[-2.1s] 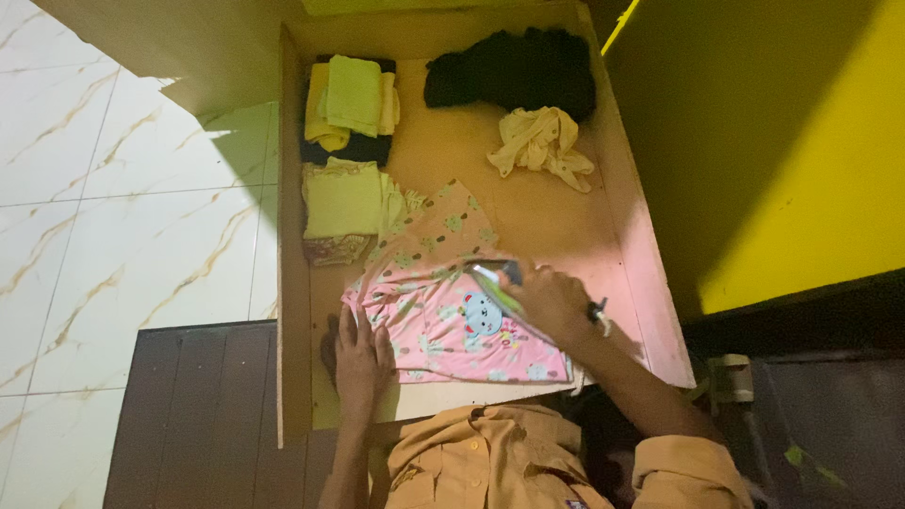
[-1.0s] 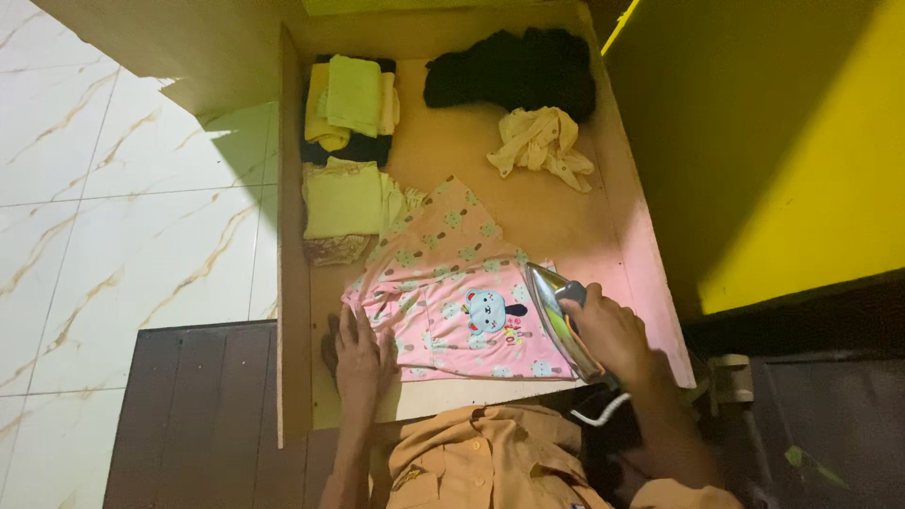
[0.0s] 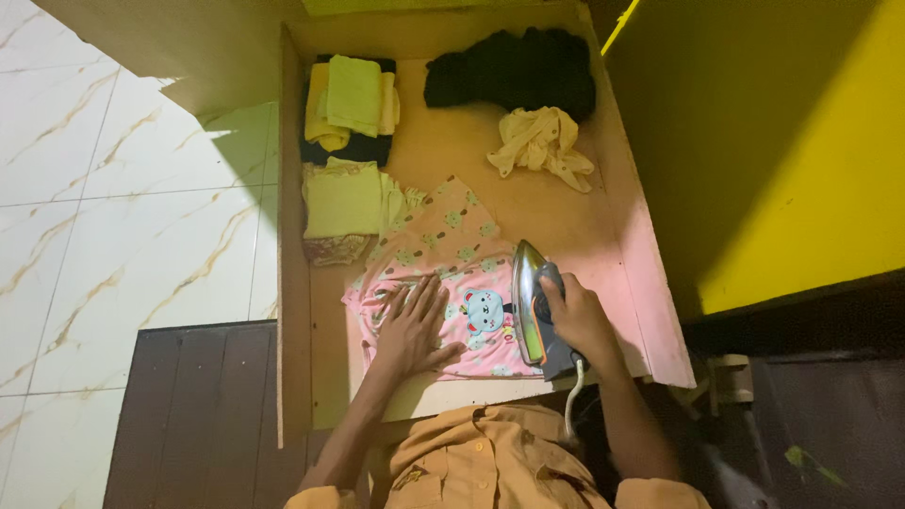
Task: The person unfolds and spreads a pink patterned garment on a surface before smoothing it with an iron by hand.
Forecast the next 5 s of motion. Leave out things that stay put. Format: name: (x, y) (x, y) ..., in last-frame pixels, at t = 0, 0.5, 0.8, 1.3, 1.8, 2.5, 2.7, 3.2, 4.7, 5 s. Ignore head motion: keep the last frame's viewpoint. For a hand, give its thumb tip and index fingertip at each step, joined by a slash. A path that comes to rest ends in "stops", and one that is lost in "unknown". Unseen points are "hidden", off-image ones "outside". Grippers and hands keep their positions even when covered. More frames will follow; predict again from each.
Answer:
grey corded clothes iron: (542, 311) (547, 322) (563, 341) (575, 340) (579, 340) (519, 311) (520, 307) (528, 315) (544, 335) (541, 330)
left hand: (463, 346)/(441, 288) (464, 347)/(439, 287) (464, 349)/(438, 286) (464, 350)/(437, 285) (464, 347)/(434, 284) (439, 334)/(403, 290) stops
right hand: (545, 282)/(555, 294) (553, 295)/(569, 307) (566, 310)/(582, 320) (574, 311)/(592, 320) (579, 311)/(600, 322) (512, 289)/(534, 292) (515, 282)/(537, 287) (523, 292)/(549, 294) (539, 313)/(565, 320) (538, 309)/(563, 318)

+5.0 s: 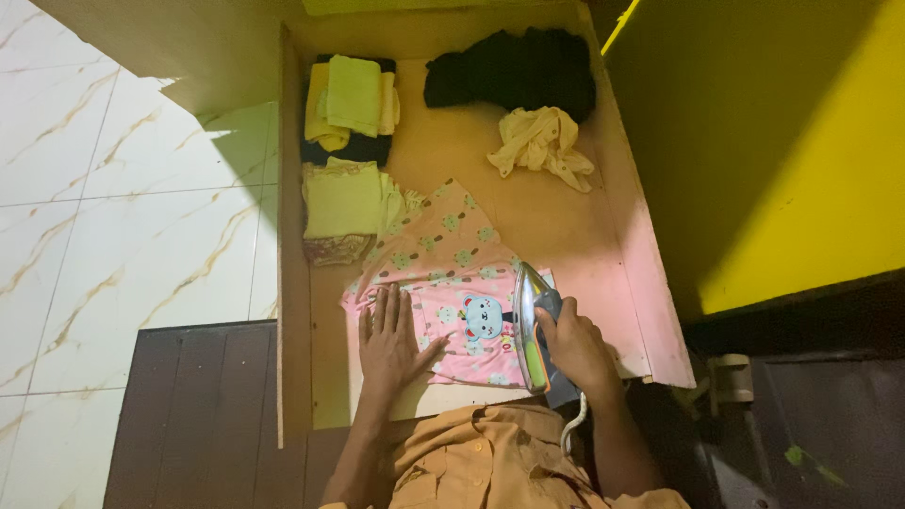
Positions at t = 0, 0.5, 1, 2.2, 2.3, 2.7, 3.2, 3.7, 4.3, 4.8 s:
grey corded clothes iron: (542, 332) (545, 336) (546, 341) (546, 340) (549, 343) (546, 334) (523, 324) stops
right hand: (539, 311)/(563, 320) (541, 314)/(566, 320) (544, 319)/(567, 326) (544, 317)/(567, 326) (545, 319)/(568, 326) (541, 320)/(561, 321) (516, 305)/(542, 308) (517, 309)/(543, 312) (519, 306)/(546, 309) (519, 304)/(546, 304)

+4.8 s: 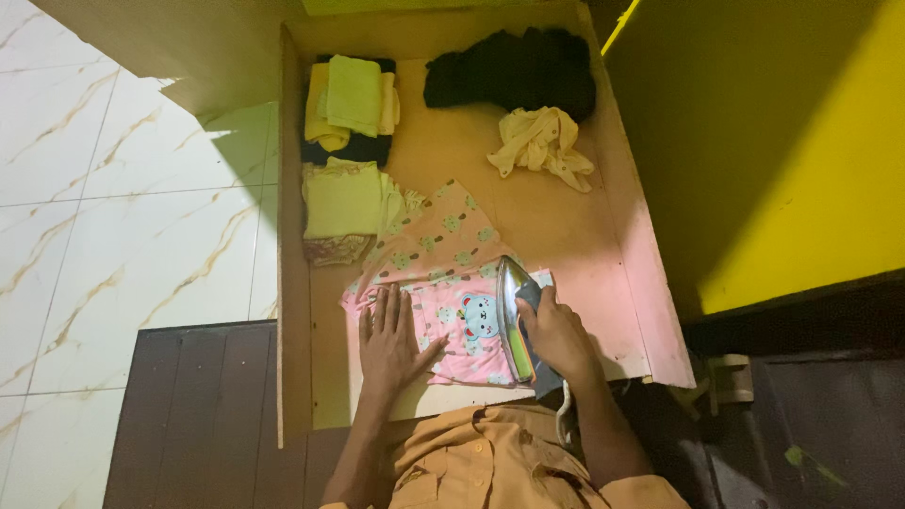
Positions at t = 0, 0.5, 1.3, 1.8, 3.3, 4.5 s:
grey corded clothes iron: (525, 324) (530, 333) (507, 341) (509, 341) (503, 332) (500, 345)
right hand: (519, 304)/(546, 303) (524, 313)/(549, 314) (501, 328)/(522, 320) (499, 324)/(524, 318) (494, 318)/(518, 314) (491, 328)/(513, 321)

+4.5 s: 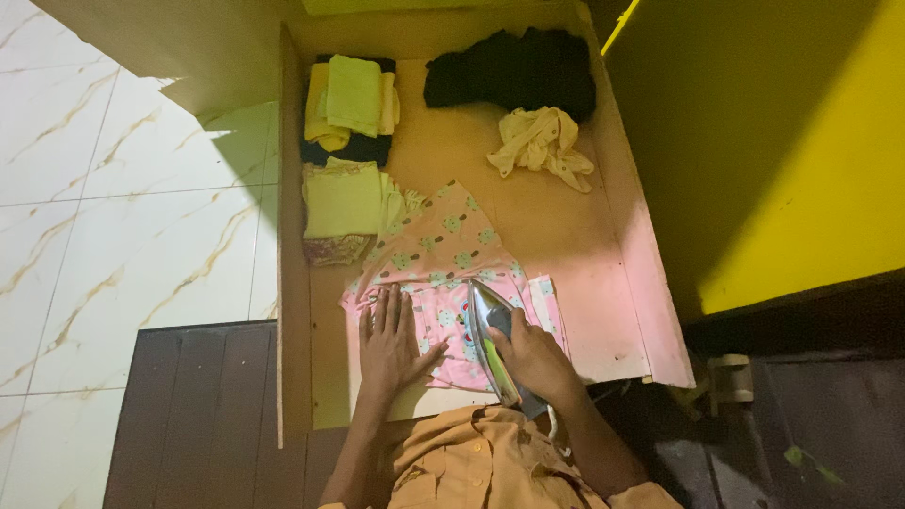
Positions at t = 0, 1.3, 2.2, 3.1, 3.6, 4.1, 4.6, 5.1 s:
grey corded clothes iron: (501, 345) (494, 340) (487, 333) (492, 343) (486, 340) (478, 335) stops
right hand: (492, 327)/(513, 321) (485, 322)/(506, 318) (478, 314)/(500, 308) (483, 325)/(504, 317) (476, 320)/(496, 313) (468, 316)/(489, 309) stops

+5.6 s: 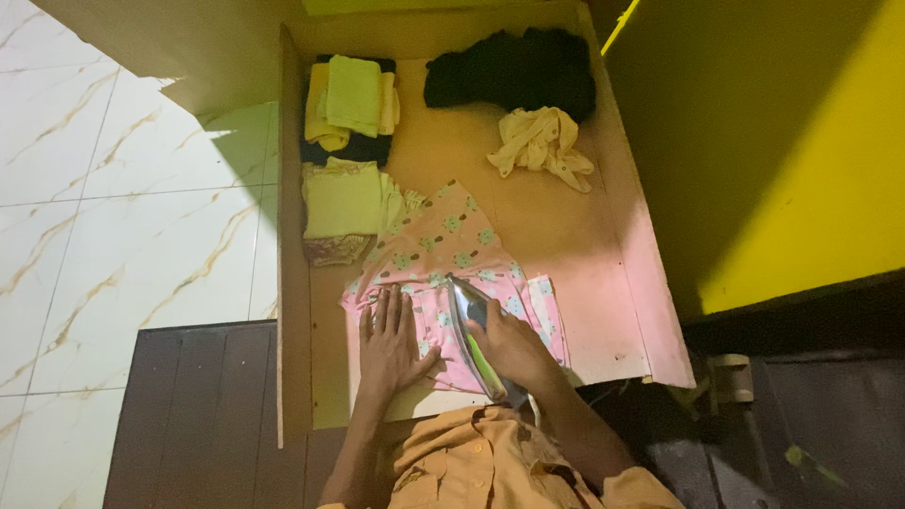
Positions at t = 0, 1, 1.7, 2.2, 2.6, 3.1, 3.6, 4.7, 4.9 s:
grey corded clothes iron: (481, 339) (473, 339) (476, 346) (477, 346) (465, 322) (470, 325) (467, 330) (461, 316) (452, 300)
right hand: (470, 320)/(492, 313) (461, 317)/(483, 308) (463, 325)/(484, 315) (464, 322)/(485, 316) (454, 304)/(478, 297) (458, 306)/(482, 301) (456, 310)/(479, 301) (451, 295)/(475, 277) (440, 274)/(465, 259)

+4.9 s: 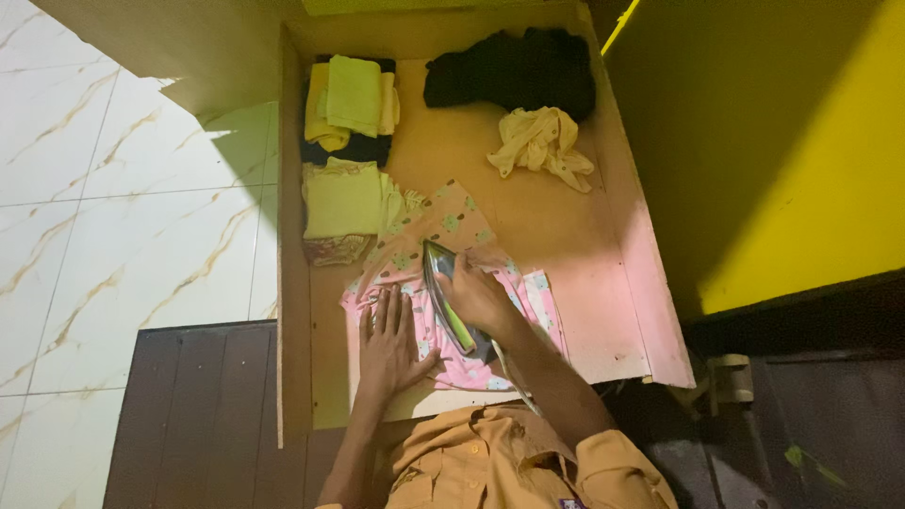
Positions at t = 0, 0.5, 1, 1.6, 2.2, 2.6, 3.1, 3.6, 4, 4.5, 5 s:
grey corded clothes iron: (451, 300) (457, 303) (448, 290) (442, 278) (467, 262) (478, 274) (473, 249) (478, 256) (471, 243) (472, 234) (466, 229)
left hand: (438, 348)/(401, 294) (437, 349)/(401, 295) (438, 349)/(401, 295) (437, 350)/(400, 295) (437, 349)/(402, 294) (435, 337)/(400, 288) (449, 306)/(403, 258) (453, 312)/(402, 257) stops
right hand: (439, 274)/(464, 259) (443, 279)/(469, 262) (435, 265)/(458, 252) (429, 252)/(452, 243) (453, 237)/(480, 227) (466, 244)/(492, 240) (466, 222)/(481, 231) (470, 228)/(491, 227) (461, 213)/(480, 222) (463, 208)/(484, 213) (457, 204)/(478, 203)

